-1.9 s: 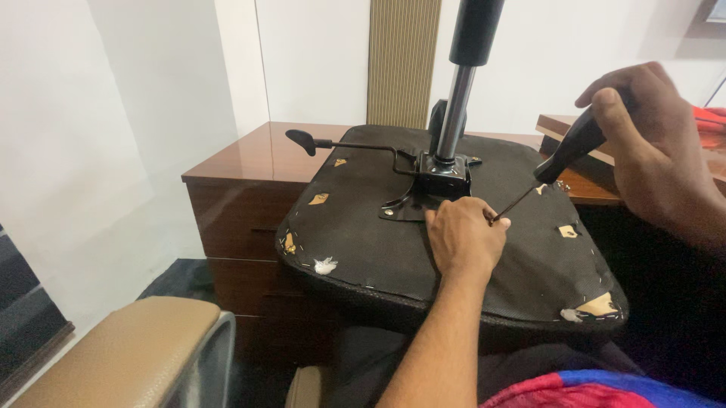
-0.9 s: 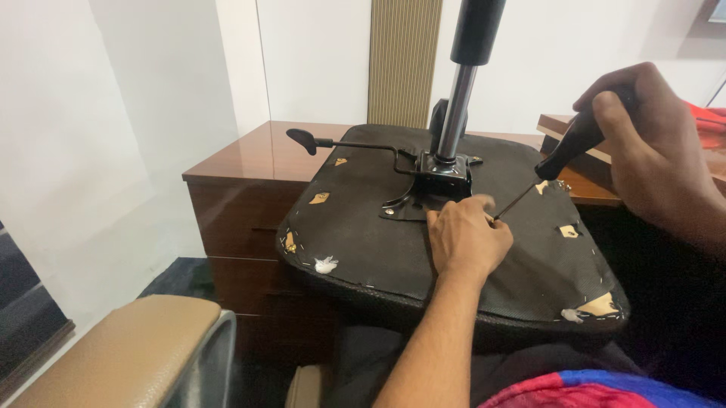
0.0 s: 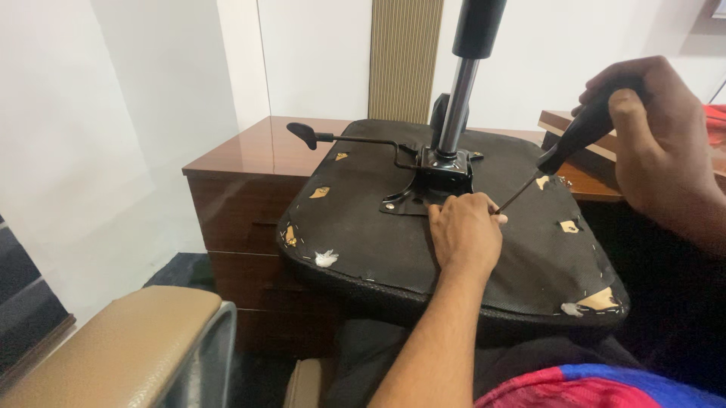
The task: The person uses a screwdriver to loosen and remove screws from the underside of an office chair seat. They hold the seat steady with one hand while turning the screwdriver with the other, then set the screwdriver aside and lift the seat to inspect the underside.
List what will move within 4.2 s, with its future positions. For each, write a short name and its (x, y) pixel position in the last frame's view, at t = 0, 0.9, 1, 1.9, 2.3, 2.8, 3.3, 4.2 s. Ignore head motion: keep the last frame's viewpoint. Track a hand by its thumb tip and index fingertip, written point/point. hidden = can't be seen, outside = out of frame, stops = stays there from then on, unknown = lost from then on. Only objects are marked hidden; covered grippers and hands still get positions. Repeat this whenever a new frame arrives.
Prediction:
right hand: (620, 93)/(606, 86) (602, 106)/(602, 85) (607, 100)/(603, 96) (609, 102)/(598, 104) (600, 96)/(593, 99) (630, 89)/(608, 86) (608, 93)/(601, 86) (606, 96)/(605, 90)

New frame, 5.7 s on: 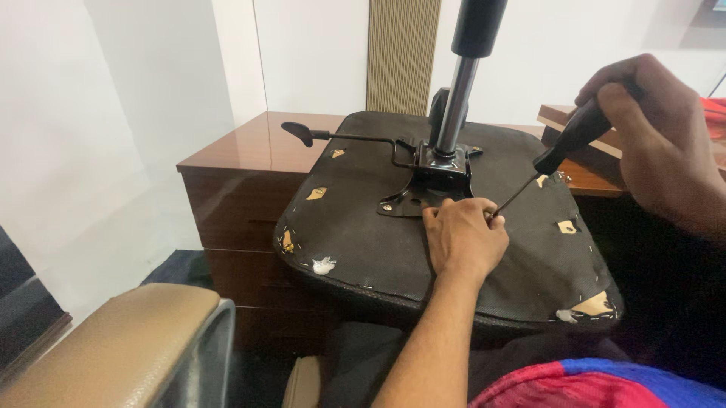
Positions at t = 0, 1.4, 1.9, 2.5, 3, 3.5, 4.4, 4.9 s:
right hand: (606, 92)/(595, 96) (608, 91)/(588, 85) (618, 94)/(598, 86) (595, 96)/(588, 81) (595, 95)/(595, 74) (597, 98)/(593, 82) (606, 91)/(601, 91) (599, 97)/(604, 67)

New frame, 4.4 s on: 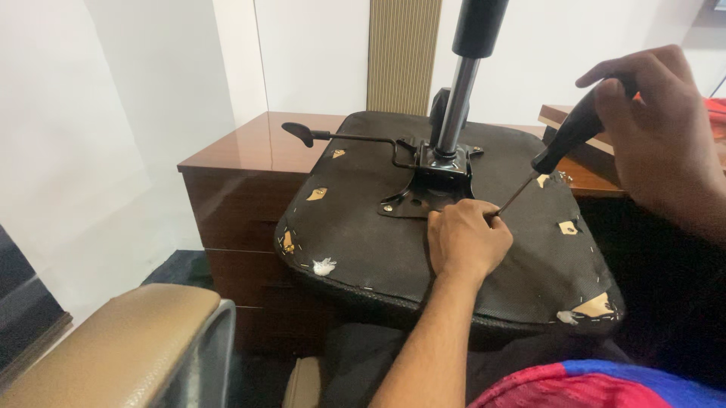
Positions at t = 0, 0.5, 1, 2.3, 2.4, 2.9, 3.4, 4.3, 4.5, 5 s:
right hand: (608, 90)/(603, 90) (601, 97)/(606, 66) (605, 95)/(601, 97) (599, 98)/(599, 69) (615, 94)/(600, 78) (602, 98)/(600, 72) (614, 90)/(599, 96) (612, 93)/(599, 96) (601, 91)/(594, 91) (589, 101)/(603, 76)

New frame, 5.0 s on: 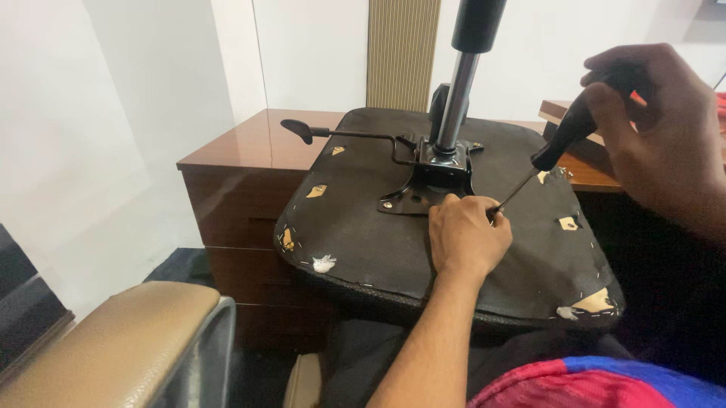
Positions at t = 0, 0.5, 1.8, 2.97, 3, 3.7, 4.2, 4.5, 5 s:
right hand: (590, 94)/(604, 68) (610, 95)/(604, 97) (610, 83)/(605, 87) (602, 89)/(596, 81) (603, 92)/(599, 80) (611, 94)/(596, 93) (596, 94)/(594, 68) (595, 94)/(606, 57) (604, 97)/(600, 89)

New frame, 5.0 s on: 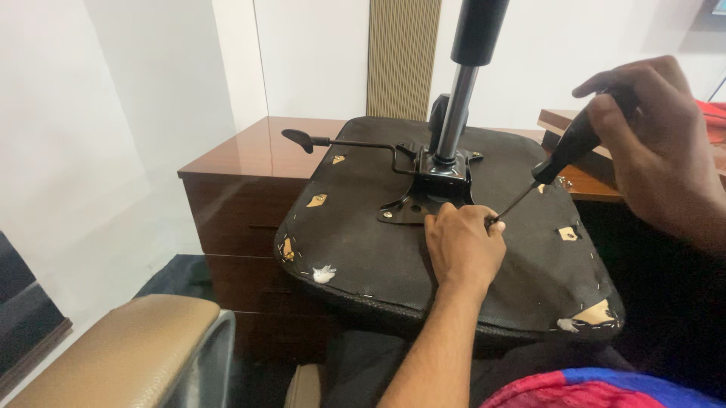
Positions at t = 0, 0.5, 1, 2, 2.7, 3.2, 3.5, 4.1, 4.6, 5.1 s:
black-handled screwdriver: (557, 161) (550, 156) (560, 162) (556, 158) (559, 160) (556, 158) (559, 159) (554, 166) (533, 157) (508, 192)
left hand: (500, 224)/(492, 224) (496, 221)/(492, 217) (499, 220)/(492, 222) (503, 225)/(490, 224) (501, 231)/(493, 229) (506, 229)/(502, 227) (511, 230)/(500, 230) (507, 215)/(495, 225) (479, 205)/(469, 187) (477, 211)/(471, 193)
right hand: (599, 110)/(595, 103) (577, 111)/(599, 67) (607, 107)/(600, 107) (605, 101)/(599, 91) (576, 122)/(608, 87) (574, 115)/(593, 78) (602, 110)/(601, 83) (569, 137)/(599, 98) (545, 165)/(575, 121) (533, 197)/(538, 176)

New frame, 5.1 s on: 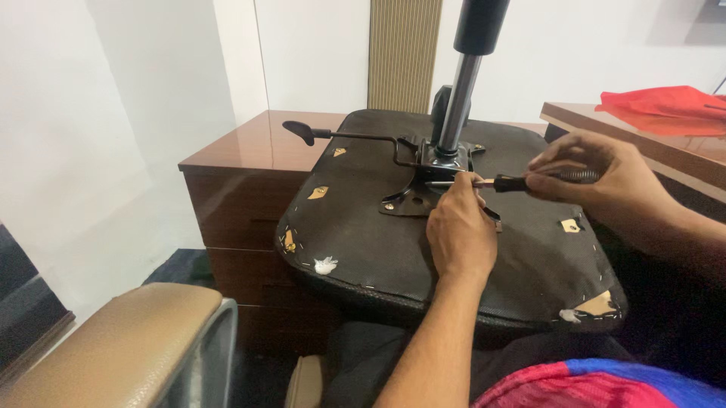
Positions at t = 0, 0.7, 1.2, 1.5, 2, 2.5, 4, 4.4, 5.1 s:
black-handled screwdriver: (510, 184) (514, 221) (537, 223) (538, 223) (540, 225) (541, 222) (522, 223) (521, 232) (529, 243)
small metal screw: hidden hidden hidden hidden hidden hidden (568, 185) (592, 177) (579, 176)
left hand: (478, 203)/(473, 185) (489, 210)/(463, 168) (513, 210)/(512, 207) (514, 223)/(511, 216) (518, 223)/(514, 219) (534, 206)/(514, 226) (500, 183)/(515, 207) (499, 182)/(514, 209) (501, 180)/(508, 206)
right hand: (535, 188)/(540, 167) (517, 220)/(504, 228) (522, 204)/(534, 235) (517, 215)/(526, 236) (524, 211)/(529, 236) (528, 207)/(517, 235) (558, 176)/(564, 203) (601, 169)/(592, 180) (582, 179)/(585, 176)

